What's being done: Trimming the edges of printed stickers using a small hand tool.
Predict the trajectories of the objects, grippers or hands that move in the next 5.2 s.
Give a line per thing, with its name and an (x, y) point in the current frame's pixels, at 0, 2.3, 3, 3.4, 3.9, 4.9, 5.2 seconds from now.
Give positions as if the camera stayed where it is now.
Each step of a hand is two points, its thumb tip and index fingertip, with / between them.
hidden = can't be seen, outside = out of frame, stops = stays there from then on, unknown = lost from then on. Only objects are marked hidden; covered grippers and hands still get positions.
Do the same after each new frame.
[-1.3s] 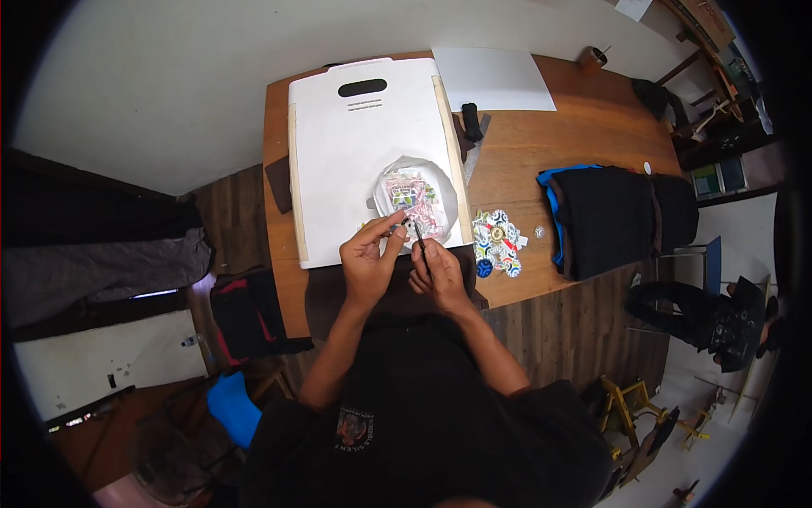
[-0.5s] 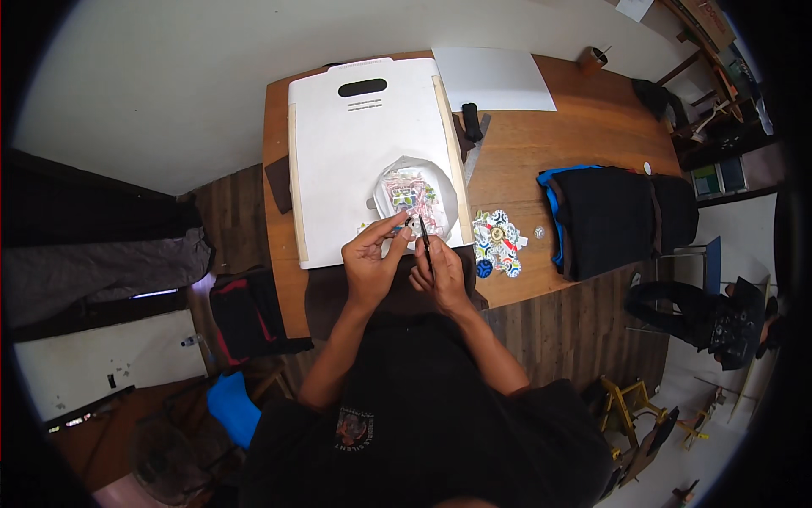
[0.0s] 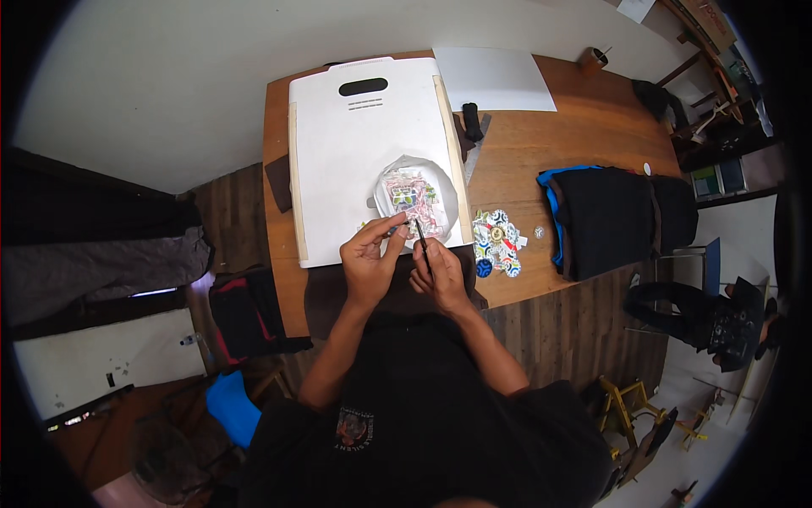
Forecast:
small black thread snips: (422, 243) (421, 244) (422, 244) (423, 243) (424, 241) (437, 240) (451, 234)
right hand: (432, 243)/(412, 258) (429, 245)/(411, 259) (430, 244)/(411, 258) (430, 241)/(412, 257) (431, 240)/(413, 255) (407, 243)/(403, 236) (417, 239)/(416, 238)

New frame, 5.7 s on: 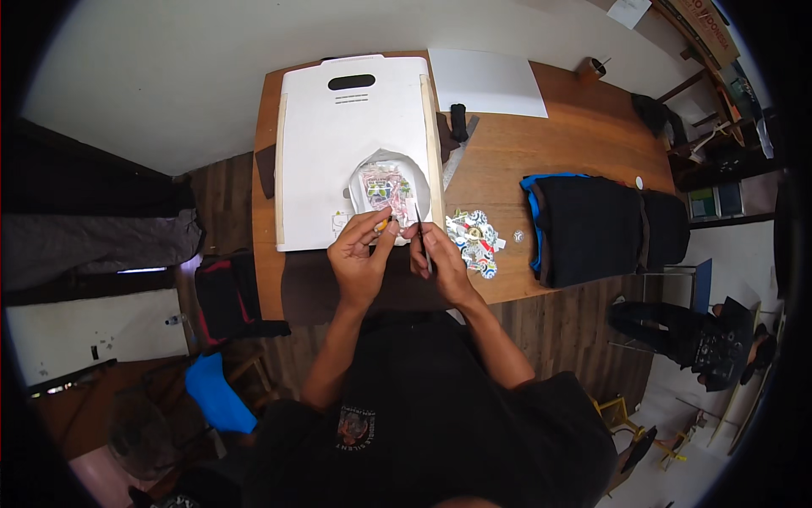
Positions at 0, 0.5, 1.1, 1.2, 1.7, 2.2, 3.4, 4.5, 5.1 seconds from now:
small black thread snips: (422, 237) (422, 234) (422, 231) (422, 232) (421, 230) (424, 230) (423, 227) (447, 225) (501, 247)
small orange, black and white sticker: (387, 224) (395, 217) (397, 214) (397, 215) (399, 215) (404, 215) (405, 215) (415, 233) (486, 247)
left hand: (392, 226)/(388, 205) (402, 219)/(393, 198) (404, 217)/(396, 197) (403, 217)/(395, 197) (405, 219)/(397, 198) (408, 219)/(399, 198) (409, 219)/(398, 200) (416, 240)/(414, 223) (422, 268)/(425, 253)
right hand: (427, 230)/(402, 233) (430, 234)/(409, 246) (429, 231)/(410, 245) (429, 231)/(410, 244) (429, 230)/(411, 245) (432, 228)/(411, 244) (432, 226)/(412, 240) (428, 225)/(422, 230) (487, 240)/(487, 243)

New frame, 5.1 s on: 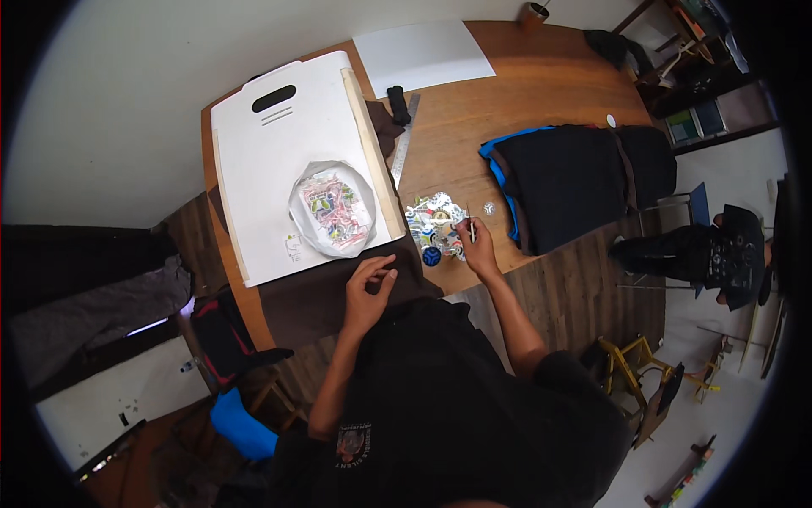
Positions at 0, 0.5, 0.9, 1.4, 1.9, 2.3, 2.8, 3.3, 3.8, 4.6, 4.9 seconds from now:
small black thread snips: (471, 226) (457, 214) (430, 208) (434, 199) (399, 189) (372, 192) (344, 239) (342, 247) (345, 250) stops
green leaf sticker with lettering: hidden hidden hidden hidden (382, 209) (337, 214) (299, 220) (294, 227) (298, 228) (304, 227) (309, 227)
left hand: (387, 271)/(386, 255) (371, 270)/(370, 258) (366, 274)/(357, 282) (368, 270)/(362, 272) (365, 222)/(367, 209) (330, 224)/(328, 204) (311, 233)/(301, 209) (309, 236)/(292, 215) (315, 236)/(299, 215) (315, 239)/(305, 215) (319, 240)/(309, 215)
right hand: (454, 222)/(455, 225) (449, 214)/(454, 206) (424, 212)/(429, 197) (425, 204)/(429, 198) (375, 205)/(378, 178) (364, 198)/(353, 187) (352, 242)/(330, 252) (353, 249)/(333, 266) (354, 250)/(336, 268) stops

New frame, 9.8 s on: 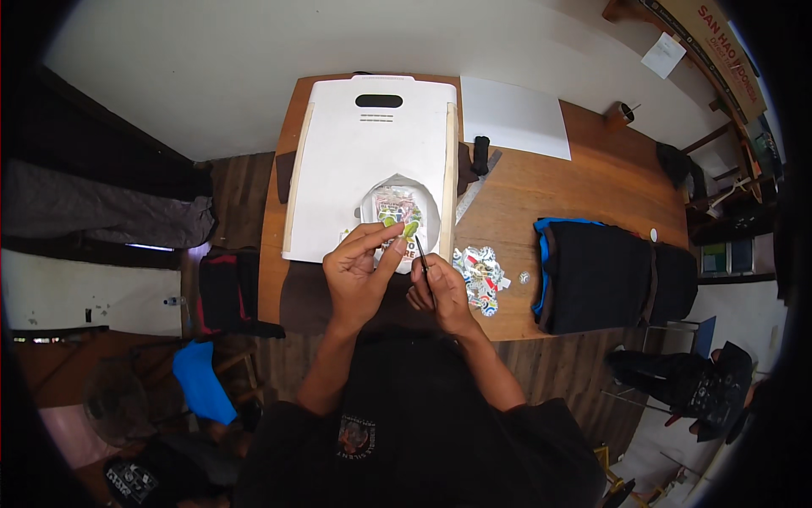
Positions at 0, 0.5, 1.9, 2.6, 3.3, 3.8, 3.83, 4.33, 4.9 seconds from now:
green leaf sticker with lettering: (402, 235) (406, 242) (409, 247) stops

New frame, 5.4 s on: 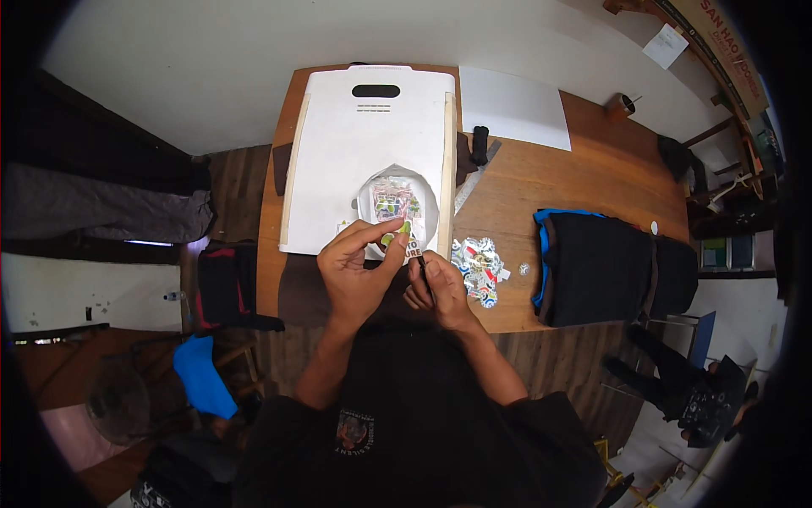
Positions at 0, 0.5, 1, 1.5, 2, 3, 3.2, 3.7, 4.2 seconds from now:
green leaf sticker with lettering: (404, 242) (404, 242) (404, 243) (404, 243) (404, 243) (403, 245) (407, 248) (416, 250) (420, 248)

